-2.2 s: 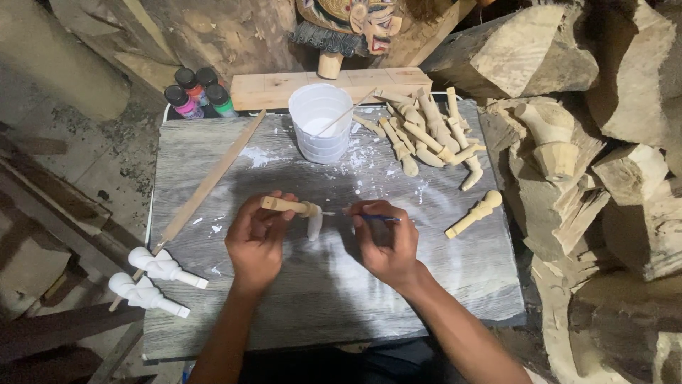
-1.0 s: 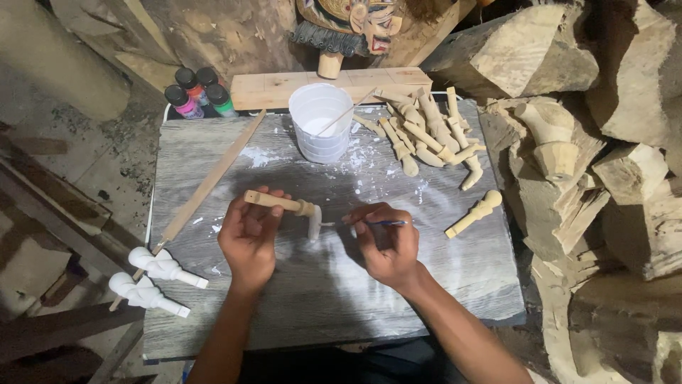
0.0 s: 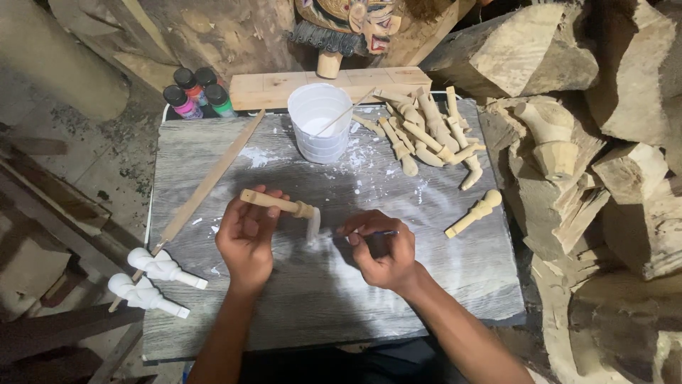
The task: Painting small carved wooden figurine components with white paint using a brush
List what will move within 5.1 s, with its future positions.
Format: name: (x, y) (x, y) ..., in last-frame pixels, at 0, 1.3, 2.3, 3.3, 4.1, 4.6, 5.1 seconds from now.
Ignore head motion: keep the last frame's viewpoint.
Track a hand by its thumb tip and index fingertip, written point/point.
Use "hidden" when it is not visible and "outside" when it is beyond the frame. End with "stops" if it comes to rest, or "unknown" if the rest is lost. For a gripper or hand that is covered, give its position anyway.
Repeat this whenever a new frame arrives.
thin blue paintbrush: (364, 236) (366, 228) (361, 229) (346, 251) (392, 216) (319, 103) (320, 96)
right hand: (348, 230)/(360, 231) (355, 225)/(365, 228) (349, 229)/(361, 217) (330, 249)/(337, 246) (375, 209)/(384, 212) (316, 117)/(316, 103) (308, 117)/(308, 117)

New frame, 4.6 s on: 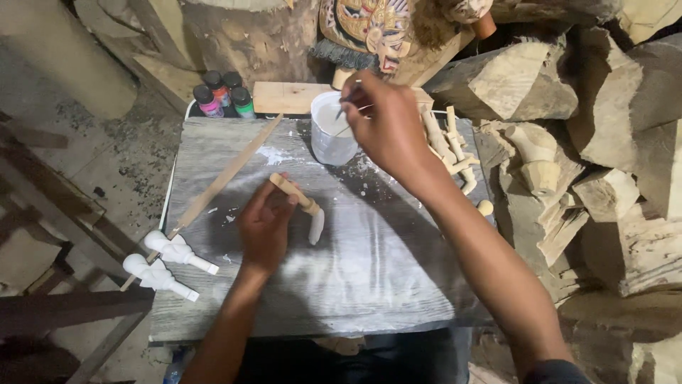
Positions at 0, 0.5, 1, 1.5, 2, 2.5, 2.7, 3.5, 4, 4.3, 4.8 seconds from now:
thin blue paintbrush: (348, 98) (350, 92) (351, 87) (353, 82) (382, 100) (386, 105) (396, 109) (406, 113) (410, 122) (413, 129) (374, 183)
right hand: (344, 111)/(346, 98) (329, 116)/(329, 116) (328, 122)/(327, 120) (355, 80)/(352, 77) (378, 103)/(390, 93) (382, 105)/(396, 99) (388, 108)/(404, 105) (399, 112)/(419, 108) (399, 118)/(418, 115) (404, 124)/(425, 122) (376, 182)/(391, 156)

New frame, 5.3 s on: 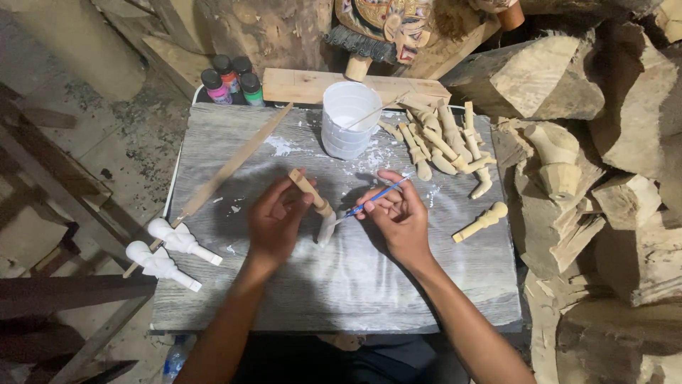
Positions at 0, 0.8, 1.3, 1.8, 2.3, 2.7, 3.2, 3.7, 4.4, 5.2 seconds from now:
thin blue paintbrush: (369, 201) (374, 206) (371, 212) (364, 219) (364, 220) (366, 225) (369, 229) (369, 228) (376, 218) (377, 222)
right hand: (366, 205)/(380, 171) (370, 208)/(385, 179) (367, 217)/(381, 189) (360, 222)/(372, 196) (359, 226)/(369, 202) (356, 228)/(369, 207) (359, 232)/(373, 218) (361, 230)/(374, 215) (368, 220)/(382, 204) (368, 224)/(380, 208)

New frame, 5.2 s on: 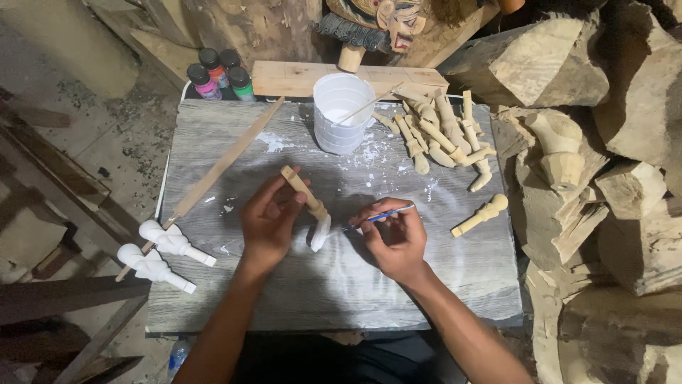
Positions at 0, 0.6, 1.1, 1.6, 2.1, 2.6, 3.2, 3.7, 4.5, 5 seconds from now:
right hand: (361, 222)/(374, 206) (364, 220)/(378, 205) (371, 213)/(383, 201) (361, 223)/(374, 208) (370, 211)/(383, 200) (358, 228)/(372, 224) (361, 223)/(374, 220) (364, 220)/(376, 219) (357, 222)/(371, 222) (358, 225)/(372, 224)

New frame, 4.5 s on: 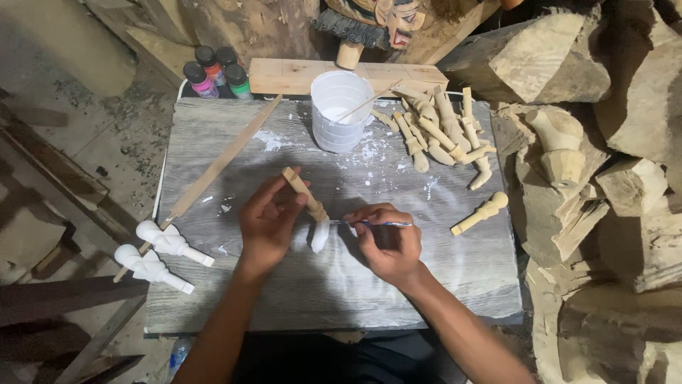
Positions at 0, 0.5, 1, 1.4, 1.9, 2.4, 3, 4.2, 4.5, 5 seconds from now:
thin blue paintbrush: (370, 223) (369, 225) (364, 237) (369, 223) (365, 231) (365, 226) (362, 237) stops
right hand: (356, 222)/(369, 222) (356, 225)/(371, 224) (353, 238)/(365, 232) (358, 223)/(370, 220) (353, 230)/(364, 228) (351, 225)/(362, 225) (353, 236)/(363, 231) (352, 238)/(360, 236) (353, 241)/(361, 237) (356, 236)/(365, 234)

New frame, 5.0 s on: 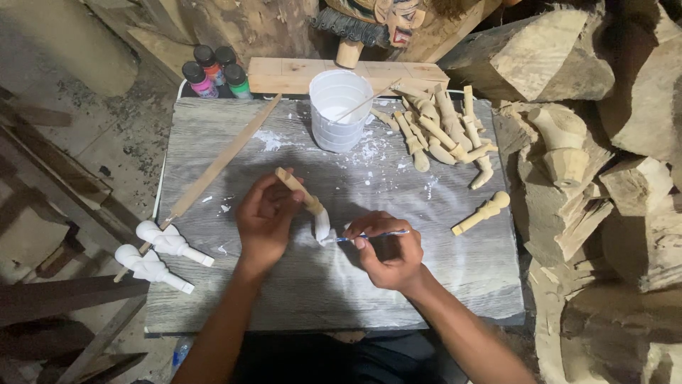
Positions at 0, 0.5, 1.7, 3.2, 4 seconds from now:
carved wooden puppet forearm with white tip: (307, 198) (310, 190) (310, 178) (310, 170) (307, 169)
thin blue paintbrush: (364, 237) (382, 219) (410, 183) (396, 181) (393, 187)
left hand: (300, 194)/(289, 171) (302, 192)/(284, 181) (298, 177)/(274, 169) (299, 163)/(283, 150) (292, 160)/(277, 147)
right hand: (355, 236)/(364, 234) (376, 219)/(389, 220) (410, 181)/(427, 178) (394, 181)/(411, 173) (387, 186)/(403, 179)

